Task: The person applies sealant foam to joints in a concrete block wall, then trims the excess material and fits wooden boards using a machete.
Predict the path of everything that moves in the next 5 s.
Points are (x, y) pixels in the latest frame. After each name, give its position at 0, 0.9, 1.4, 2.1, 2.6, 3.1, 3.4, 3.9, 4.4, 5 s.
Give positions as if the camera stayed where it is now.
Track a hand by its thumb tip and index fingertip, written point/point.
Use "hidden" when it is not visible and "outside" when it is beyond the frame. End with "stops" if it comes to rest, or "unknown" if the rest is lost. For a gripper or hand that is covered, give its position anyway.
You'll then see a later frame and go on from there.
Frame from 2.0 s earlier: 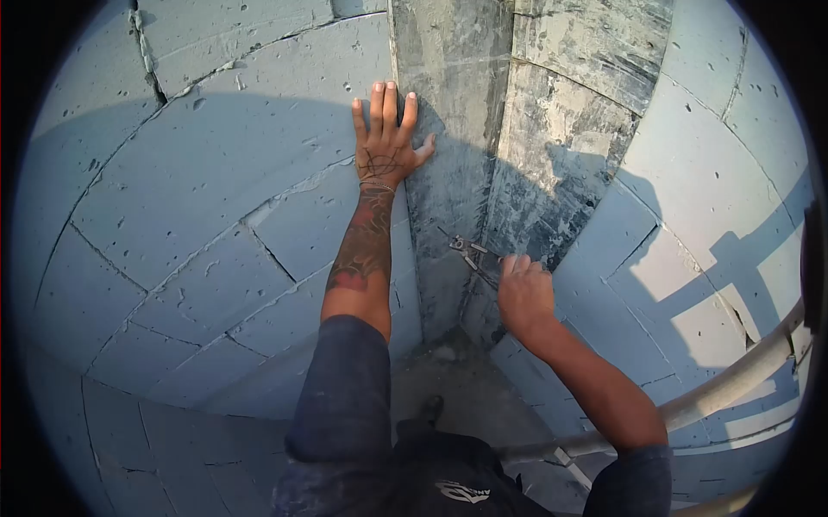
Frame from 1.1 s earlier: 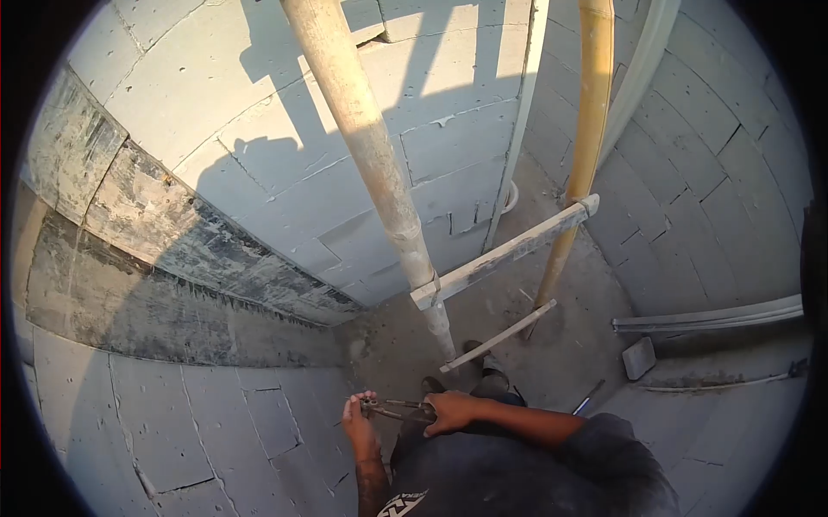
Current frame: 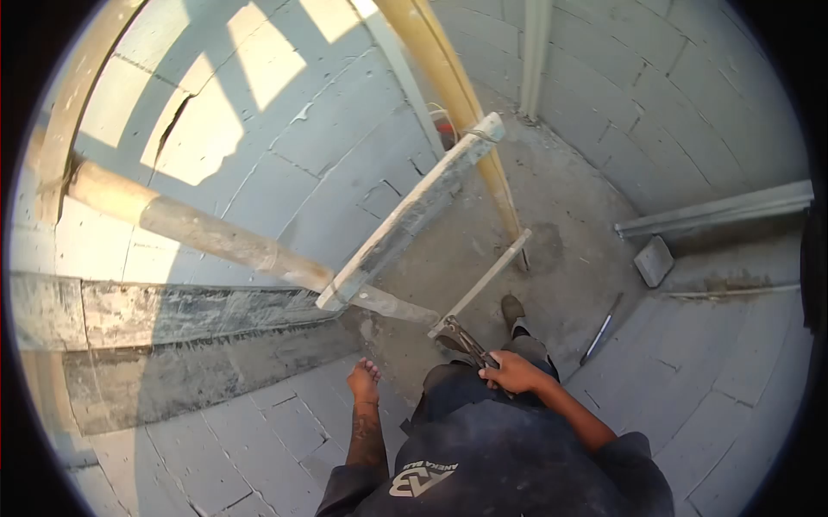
metal pincers: (474, 348) (421, 348) (467, 355) (554, 357) (581, 385) (597, 362) (601, 359) (607, 355) (614, 350) (668, 274)
machete: hidden hidden hidden hidden hidden hidden hidden (505, 121) (537, 142) (508, 208)
left hand: (361, 360)/(365, 357) (302, 404)/(307, 404) (203, 374)/(222, 406) (226, 370)/(235, 393) (439, 349)/(442, 338) (521, 309)/(511, 299) (502, 299)/(494, 294) (489, 294)/(476, 299) (579, 162)/(561, 149) (572, 193)/(559, 191)
right hand: (482, 372)/(488, 371) (451, 357)/(456, 346) (486, 370)/(492, 365) (547, 370)/(553, 371) (562, 396)/(566, 398) (575, 371)/(582, 367) (581, 346)/(588, 339) (594, 370)/(597, 369) (595, 364)/(595, 373) (648, 290)/(649, 296)

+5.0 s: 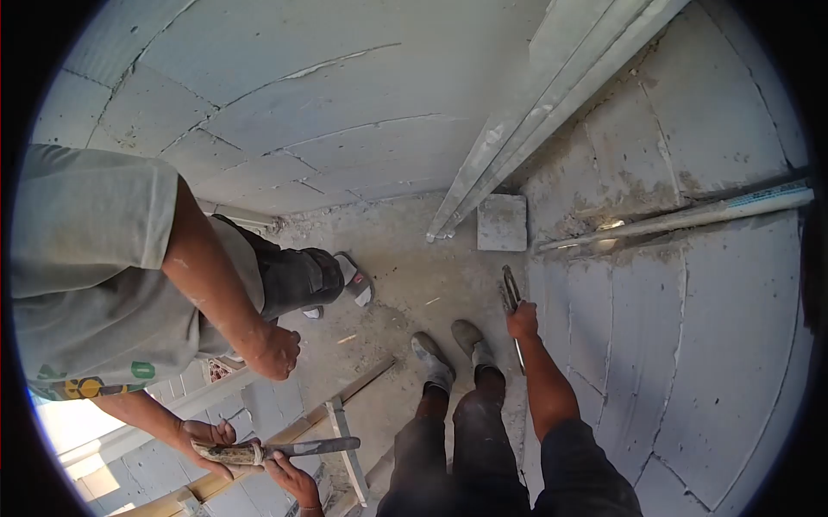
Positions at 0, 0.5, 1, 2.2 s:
metal pincers: (511, 291) (506, 229) hidden hidden
machete: (282, 450) (390, 464) hidden outside
left hand: (276, 454)/(274, 447) (387, 485)/(385, 485) outside/(396, 510) outside
right hand: (509, 309)/(519, 307) (472, 330)/(476, 310) outside outside

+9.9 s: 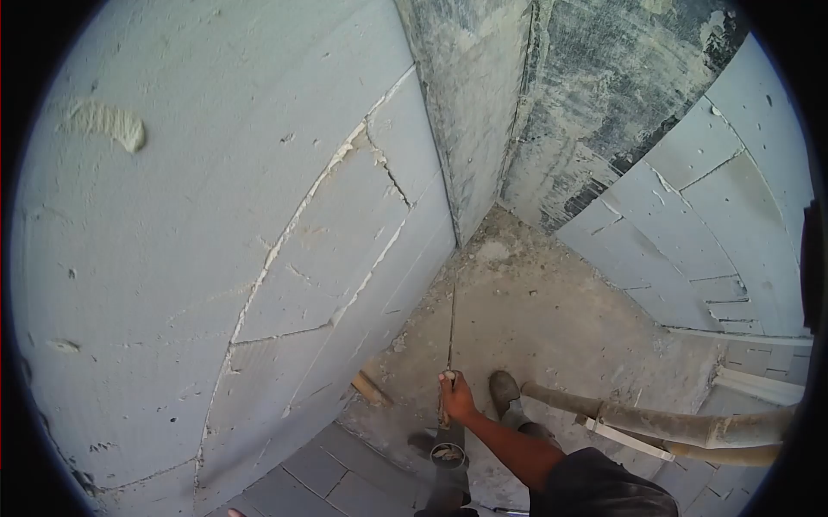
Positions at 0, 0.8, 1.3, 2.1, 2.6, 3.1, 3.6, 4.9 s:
machete: (452, 339) (471, 426) (500, 472) (560, 334) (590, 223) (589, 200) (526, 225) (493, 219)
left hand: (246, 499)/(204, 504) (482, 483)/(489, 481) outside (587, 411)/(585, 406) (525, 278)/(522, 286) (523, 293)/(527, 306) (495, 252)/(537, 275) (464, 237)/(490, 267)
right hand: (434, 371)/(441, 371) (473, 499)/(499, 481) outside (580, 436)/(602, 406) (623, 279)/(634, 267) (635, 244)/(641, 233) (524, 298)/(540, 291) (467, 288)/(483, 288)

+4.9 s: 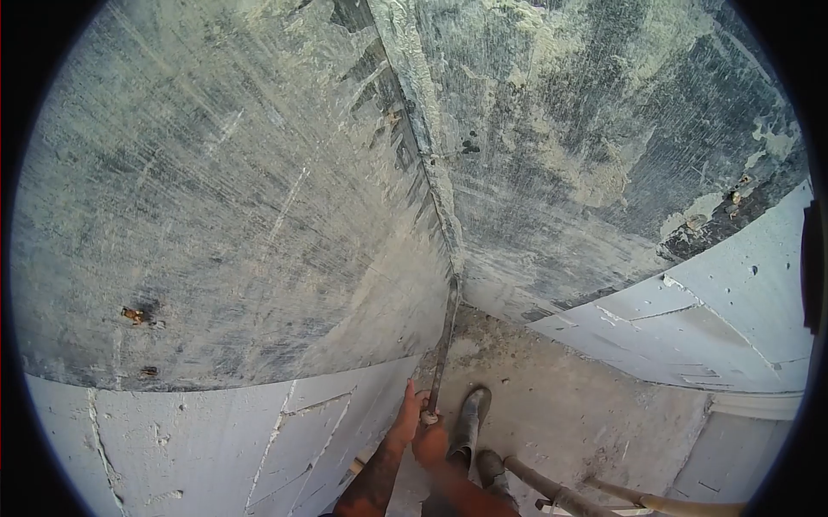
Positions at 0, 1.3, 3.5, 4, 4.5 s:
left hand: (413, 382)/(442, 398) (398, 376)/(410, 391) unknown
right hand: (421, 421)/(436, 417) (386, 421)/(404, 418) unknown

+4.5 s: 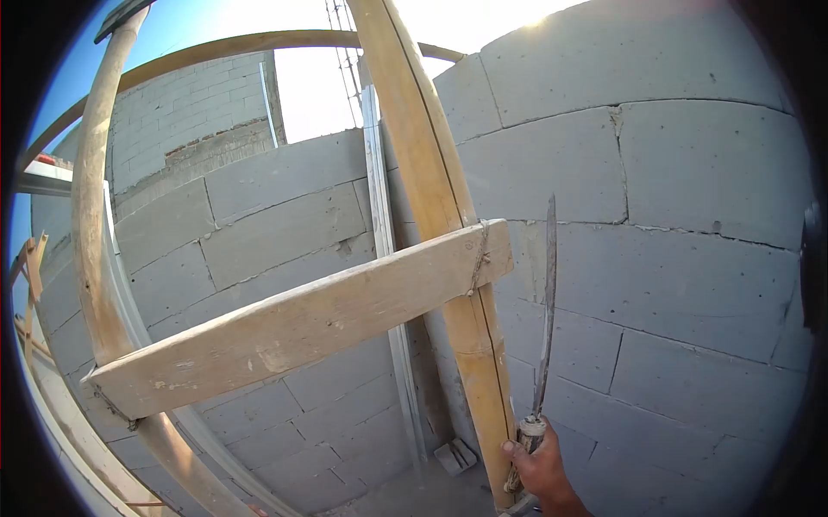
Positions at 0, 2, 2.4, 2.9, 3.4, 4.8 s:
bamboo ladder with wooden rungs: (304, 323) outside outside hidden hidden hidden
left hand: outside/(261, 509) outside unknown

